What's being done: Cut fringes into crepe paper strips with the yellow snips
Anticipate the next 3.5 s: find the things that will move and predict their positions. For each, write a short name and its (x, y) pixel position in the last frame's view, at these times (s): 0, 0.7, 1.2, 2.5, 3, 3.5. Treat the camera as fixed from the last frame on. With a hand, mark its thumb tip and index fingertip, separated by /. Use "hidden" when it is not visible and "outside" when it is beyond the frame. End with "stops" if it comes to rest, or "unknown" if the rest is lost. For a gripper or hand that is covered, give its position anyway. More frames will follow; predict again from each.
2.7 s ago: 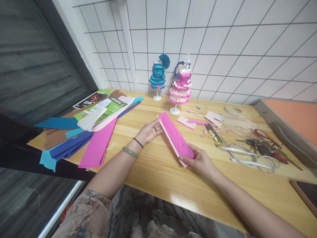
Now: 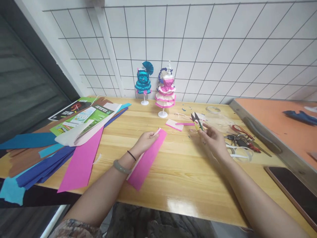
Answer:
pink and white crepe paper strip stack: (148, 159) (143, 167) stops
yellow snips: (200, 124) (172, 147) (167, 146) (162, 145) (160, 142) (159, 141)
thin white tape scrap: hidden (178, 141) (175, 140) (212, 107) hidden hidden
left hand: (160, 135)/(157, 141) (172, 151)/(171, 132) (169, 146)/(170, 134) (165, 143)/(165, 135) (163, 140)/(162, 135) (162, 139)/(161, 134)
right hand: (200, 129)/(202, 124) (178, 150)/(177, 134) (173, 151)/(179, 135) (206, 112)/(210, 113) (203, 108)/(211, 111) (199, 110)/(207, 110)

